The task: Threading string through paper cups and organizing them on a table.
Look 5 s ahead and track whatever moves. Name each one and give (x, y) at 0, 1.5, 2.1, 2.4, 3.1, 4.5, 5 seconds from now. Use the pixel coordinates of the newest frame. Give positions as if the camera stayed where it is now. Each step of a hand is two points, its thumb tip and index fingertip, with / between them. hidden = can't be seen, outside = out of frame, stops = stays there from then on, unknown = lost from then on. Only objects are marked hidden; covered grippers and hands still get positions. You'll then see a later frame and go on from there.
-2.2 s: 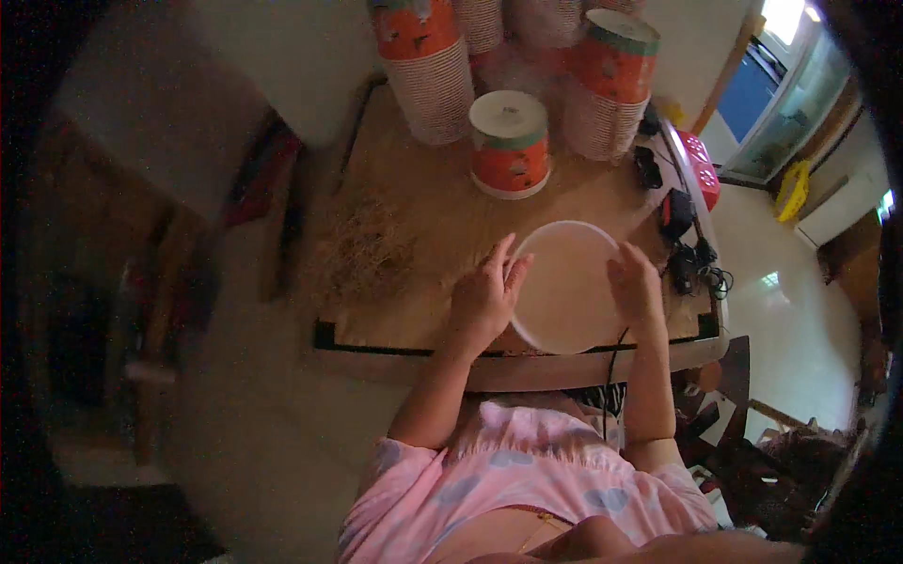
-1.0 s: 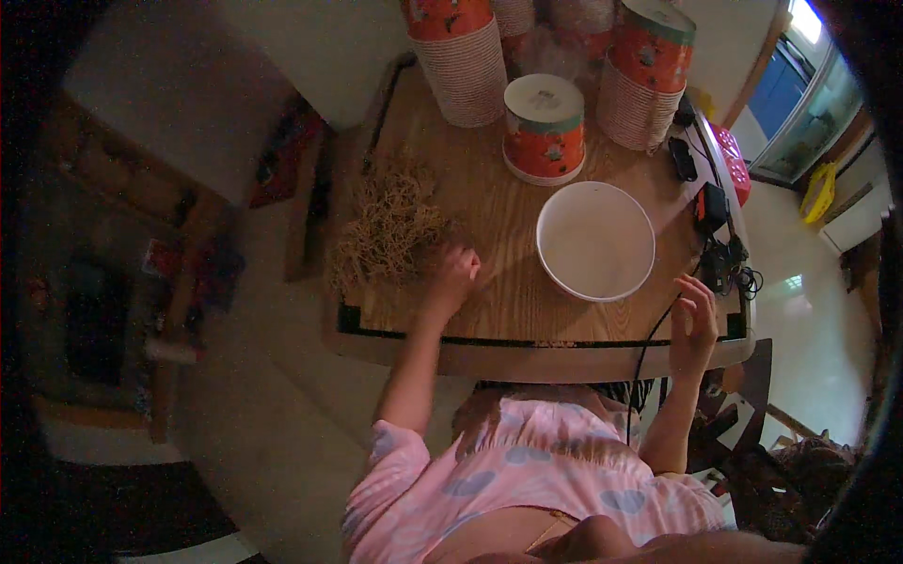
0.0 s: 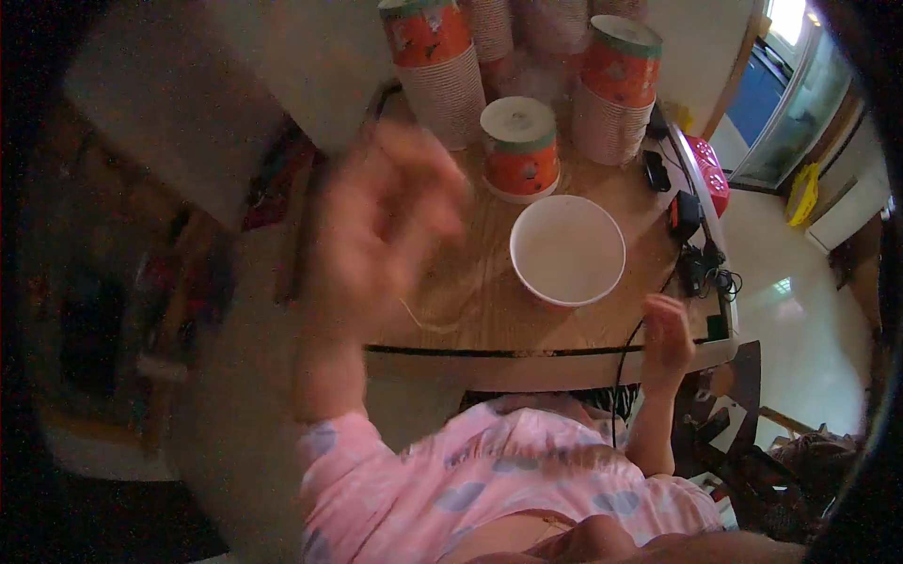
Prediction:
piece of tan twine: (411, 310) (559, 343) (550, 338) (567, 317) (557, 329) (565, 211) (545, 214)
left hand: (447, 187)/(443, 169) (544, 350)/(543, 345) (546, 344)/(543, 343) (541, 336)/(544, 315) (551, 335)/(542, 338) (541, 224)/(538, 219) (536, 215)/(540, 208)
right hand: (649, 317)/(648, 306) (567, 352)/(570, 348) (560, 339)/(556, 334) (596, 322)/(596, 314) (558, 346)/(563, 335) (632, 215)/(628, 202) (564, 237)/(559, 222)

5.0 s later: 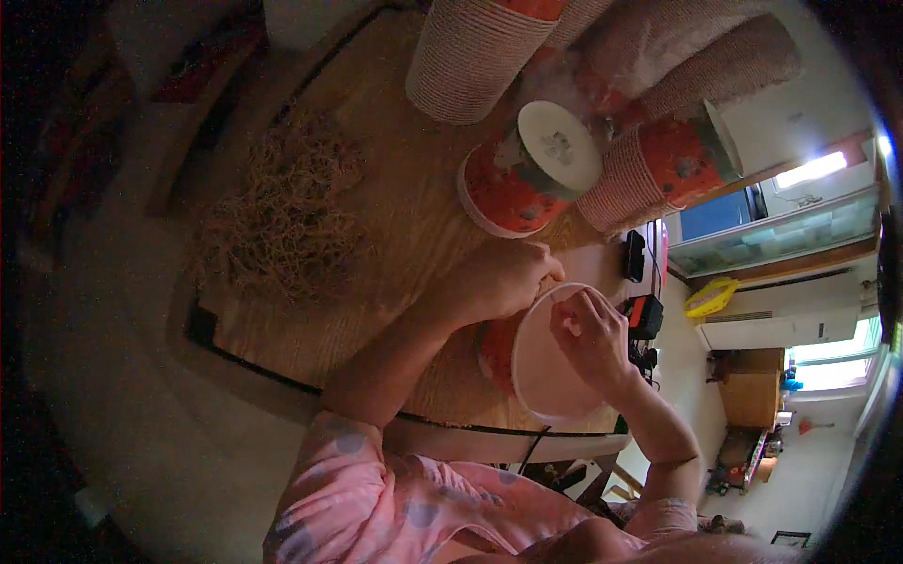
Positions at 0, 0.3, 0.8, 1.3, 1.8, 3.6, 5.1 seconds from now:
orange paper cup with white interior: (550, 354) (550, 354) (548, 355) (545, 356) (546, 357) (544, 363) (531, 382)
piece of tan twine: (555, 288) (552, 287) (550, 292) (546, 292) (544, 296) hidden (565, 308)
left hand: (547, 287)/(552, 278) (547, 295)/(554, 286) (544, 295)/(548, 286) (540, 298)/(541, 292) (535, 299)/(539, 293) (522, 298)/(526, 290) (516, 264)/(515, 262)
right hand: (560, 320)/(565, 304) (561, 318)/(566, 299) (558, 318)/(562, 301) (554, 320)/(559, 304) (552, 316)/(558, 307) (550, 327)/(559, 320) (626, 369)/(631, 345)

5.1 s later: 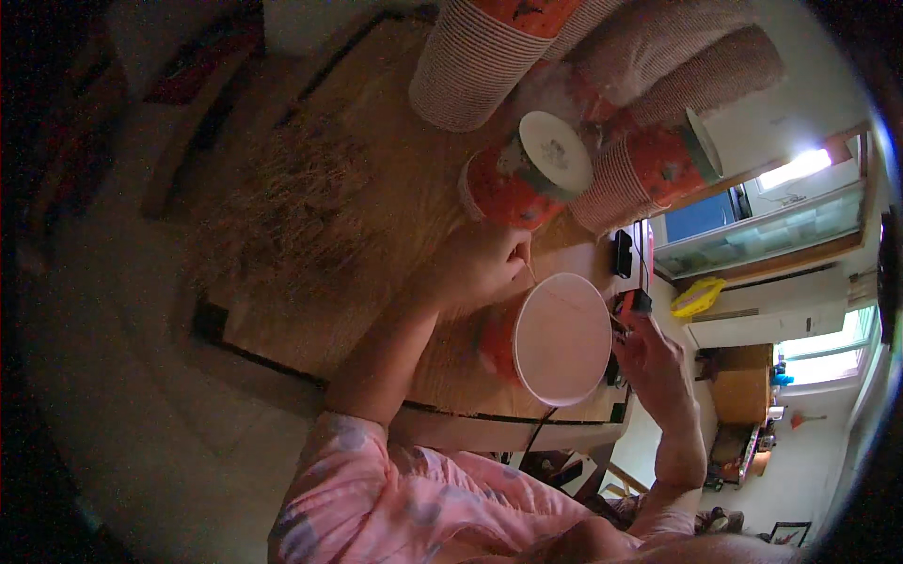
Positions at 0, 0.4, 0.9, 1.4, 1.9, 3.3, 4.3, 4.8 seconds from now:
piece of tan twine: (564, 298) (534, 274) (545, 275) (561, 287) (570, 287) (564, 284) (562, 293) (553, 284)
left hand: (519, 259)/(518, 258) (525, 271)/(526, 271) (559, 275)/(552, 274) (567, 286)/(559, 286) (572, 292)/(563, 291) (557, 294)/(554, 293) (547, 298)/(552, 283) (557, 288)/(549, 284)
right hand: (621, 352)/(624, 330) (554, 273)/(544, 258) (550, 283)/(557, 282) (566, 289)/(564, 288) (582, 280)/(583, 274) (577, 282)/(570, 269) (566, 280)/(568, 278) (562, 283)/(561, 281)

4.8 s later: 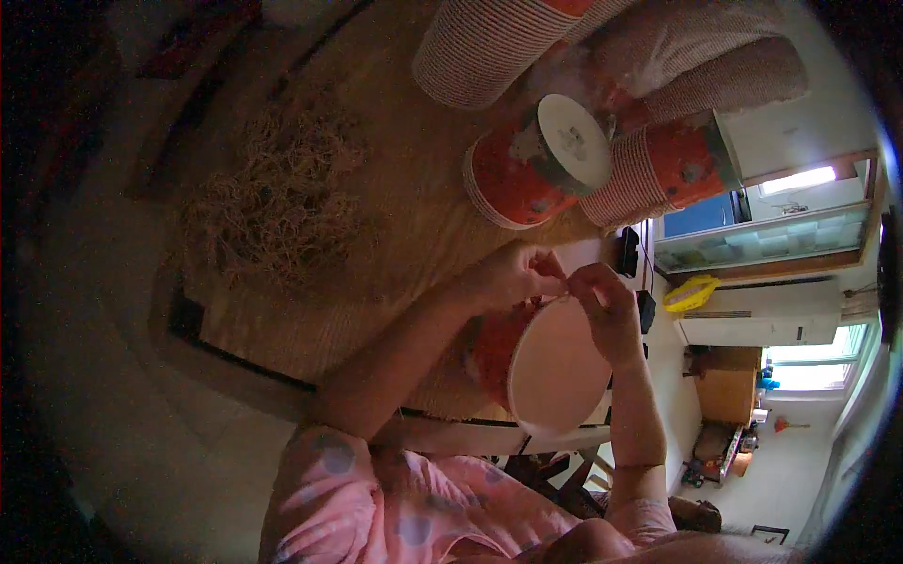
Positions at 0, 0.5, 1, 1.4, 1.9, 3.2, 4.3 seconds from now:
orange paper cup with white interior: (545, 364) (539, 357) (536, 352) (525, 338) (531, 337) (543, 348) (543, 348)
piece of tan twine: (564, 285) (552, 290) (546, 285) stops
left hand: (568, 290)/(560, 284) (537, 275)/(543, 282) (535, 279)/(541, 284) (531, 280)/(541, 287) (533, 278)/(544, 284) (540, 294)/(535, 275) (539, 301)/(541, 288)
right hand: (573, 285)/(572, 282) (563, 292)/(567, 286) (556, 289)/(555, 281) (551, 294)/(554, 287) (553, 300)/(551, 282) (555, 289)/(559, 284) (546, 291)/(553, 272)

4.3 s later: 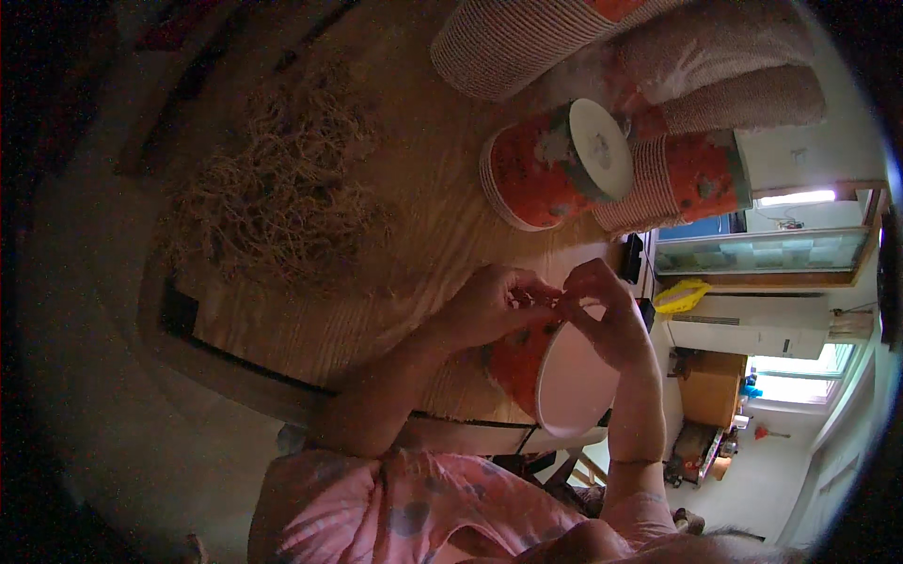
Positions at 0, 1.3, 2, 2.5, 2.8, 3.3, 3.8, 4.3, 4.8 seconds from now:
orange paper cup with white interior: (557, 368) (557, 368) (557, 368) (557, 368) (557, 368) (557, 368) (557, 368) (557, 368) (551, 410)
piece of tan twine: (560, 296) (558, 301) (552, 289) (568, 297) (550, 322) (541, 336) (527, 333) (526, 337) (521, 326)
left hand: (552, 316)/(553, 301) (545, 301)/(542, 307) (541, 281)/(539, 280) (548, 285)/(547, 285) (543, 299)/(544, 294) (531, 301)/(530, 297) (520, 302)/(515, 299) (513, 309)/(507, 307) (505, 307)/(499, 306)
right hand: (560, 306)/(569, 287) (565, 308)/(570, 300) (566, 299)/(568, 293) (584, 289)/(578, 277) (564, 327)/(566, 315) (541, 312)/(553, 305) (557, 339)/(562, 328) (562, 342)/(564, 334) (572, 343)/(566, 330)

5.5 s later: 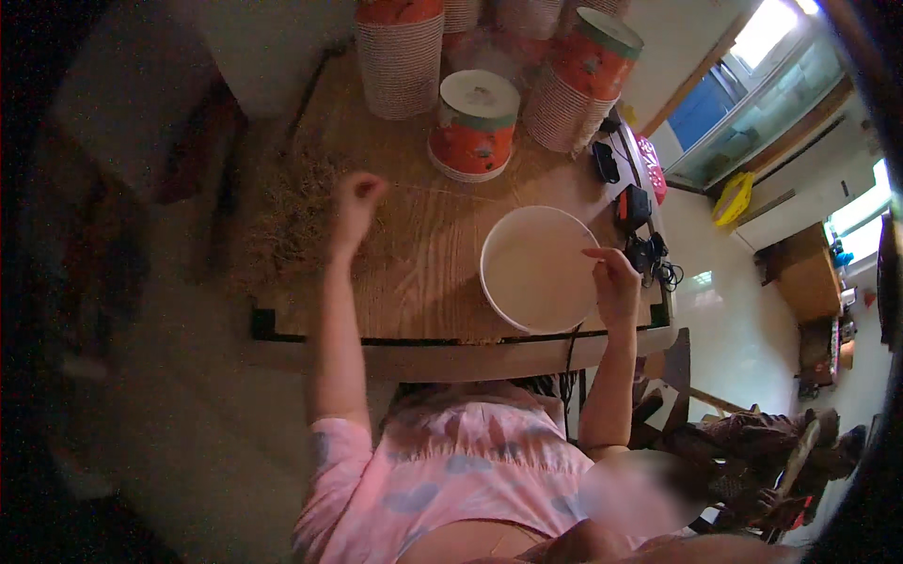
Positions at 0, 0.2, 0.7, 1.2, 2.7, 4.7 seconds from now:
orange paper cup with white interior: (540, 271) (554, 263) (529, 269) (511, 277) (520, 274) (520, 274)
piece of tan twine: (459, 195) (444, 185) (576, 208) (597, 228) (501, 274) (466, 236)
left hand: (380, 185)/(380, 184) (324, 164)/(323, 161) (472, 266)/(449, 236) (450, 256)/(454, 232) (498, 283)/(495, 283) (453, 244)/(456, 236)
right hand: (596, 266)/(591, 252) (603, 281)/(600, 267) (602, 282)/(602, 269) (660, 262)/(653, 243) (510, 281)/(510, 266) (476, 248)/(478, 243)

